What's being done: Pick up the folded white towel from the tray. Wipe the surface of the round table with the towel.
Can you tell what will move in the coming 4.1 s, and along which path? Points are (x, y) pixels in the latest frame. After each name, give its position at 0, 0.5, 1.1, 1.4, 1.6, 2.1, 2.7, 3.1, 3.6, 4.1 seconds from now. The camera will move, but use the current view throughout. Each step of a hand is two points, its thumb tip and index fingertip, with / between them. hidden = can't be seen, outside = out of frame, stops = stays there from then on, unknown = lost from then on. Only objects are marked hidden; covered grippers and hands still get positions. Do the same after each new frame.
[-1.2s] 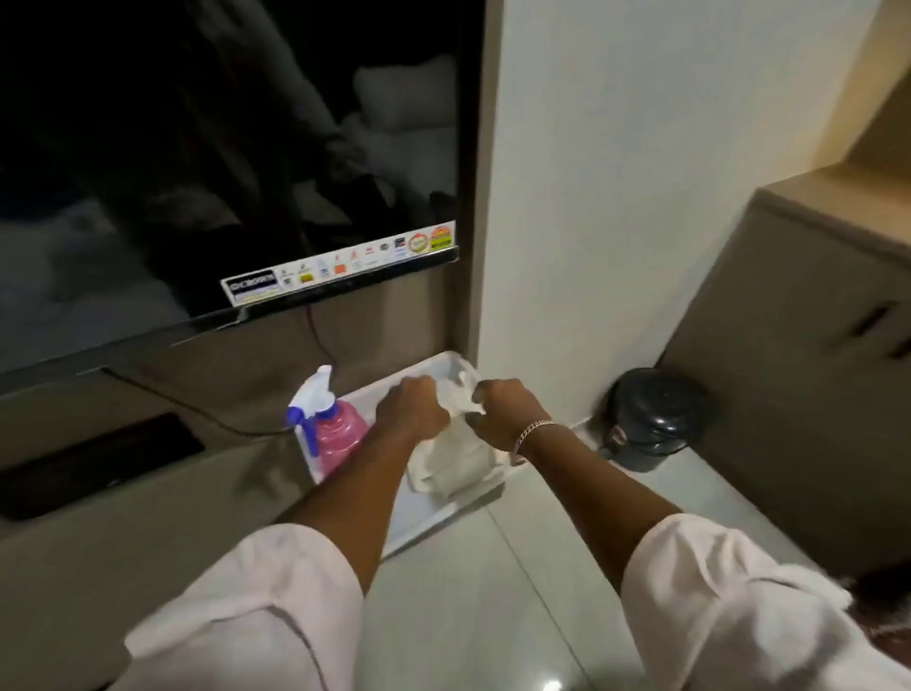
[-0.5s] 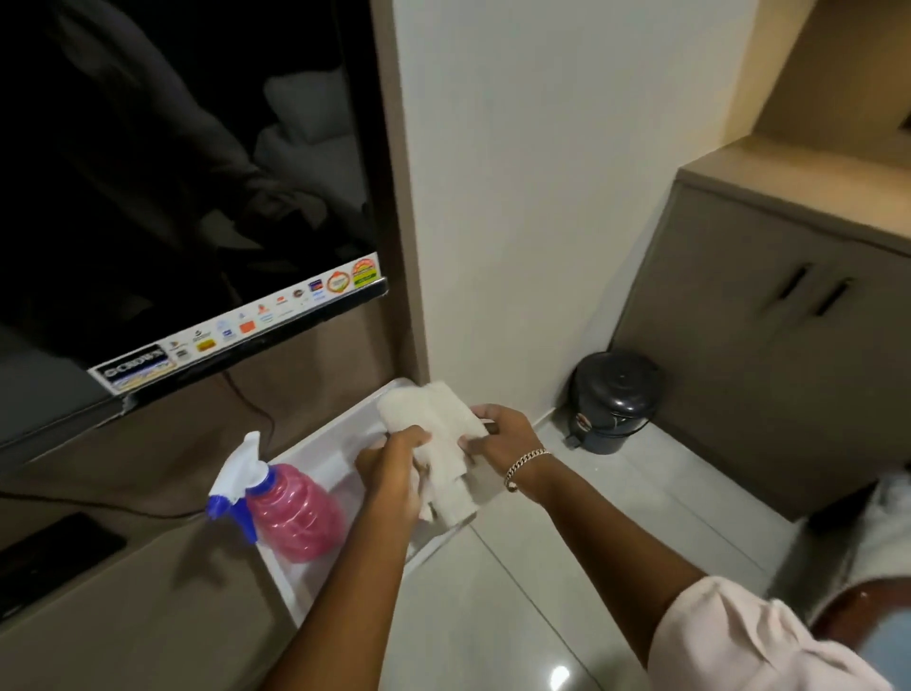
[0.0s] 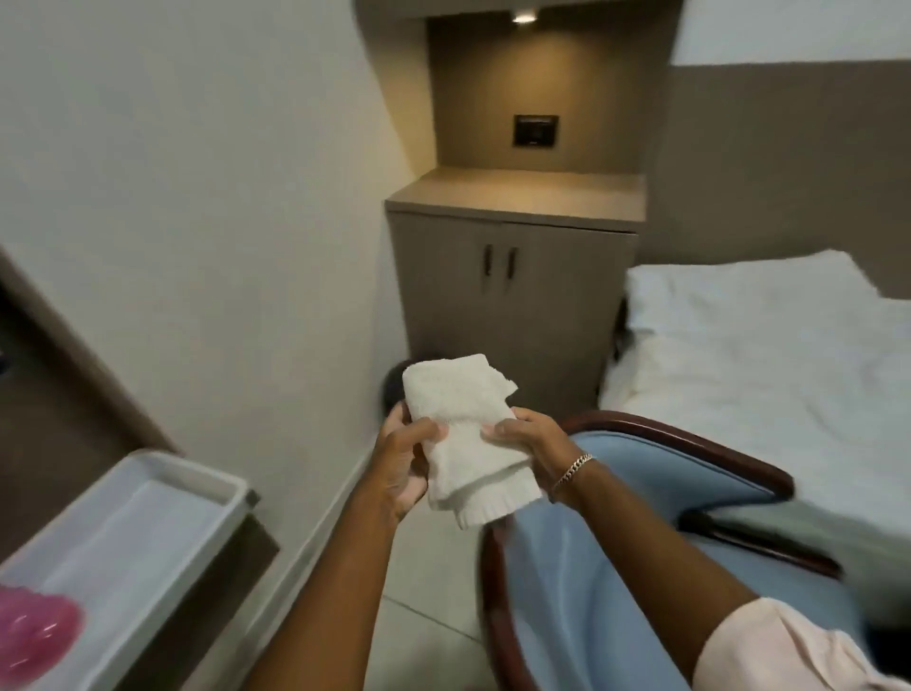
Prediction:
folded white towel: (467, 436) outside outside outside outside outside outside outside outside outside
left hand: (448, 433)/(443, 391) outside outside outside outside outside outside outside outside outside
right hand: (484, 438)/(485, 435) outside outside outside outside outside outside outside outside outside

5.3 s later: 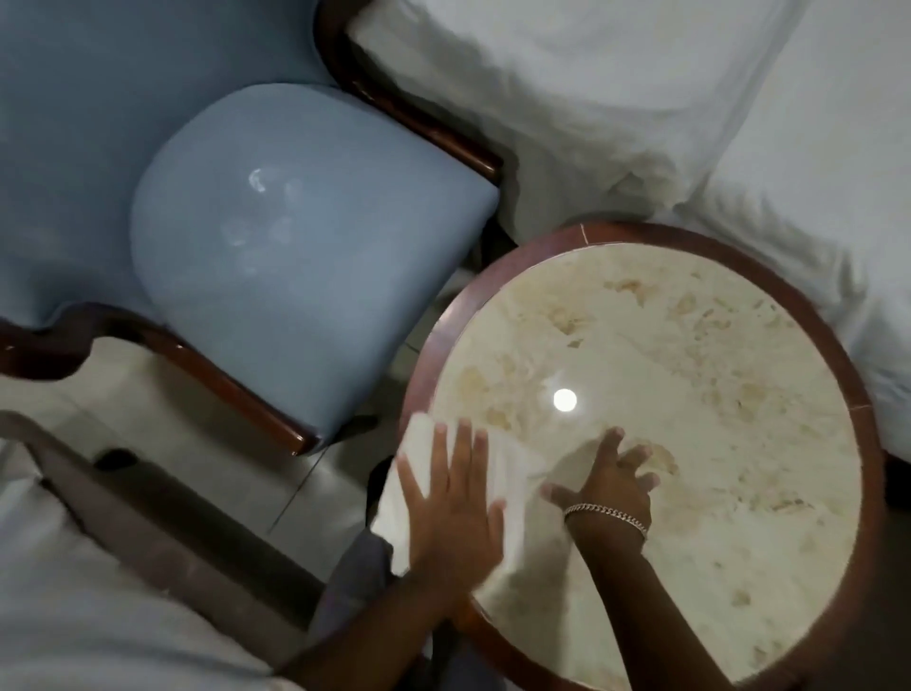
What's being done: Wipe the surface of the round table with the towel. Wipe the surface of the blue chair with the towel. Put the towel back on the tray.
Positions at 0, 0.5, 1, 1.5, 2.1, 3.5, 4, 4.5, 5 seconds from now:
folded white towel: (453, 492) (454, 514) (388, 286) (284, 246) (303, 226) outside outside (18, 113) outside
left hand: (503, 507)/(477, 434) (269, 398)/(236, 336) outside outside outside outside outside outside outside
right hand: (542, 488)/(617, 428) (358, 528)/(405, 457) (362, 320)/(344, 276) (232, 251)/(262, 200) (258, 256)/(271, 205) outside outside outside/(70, 95) outside

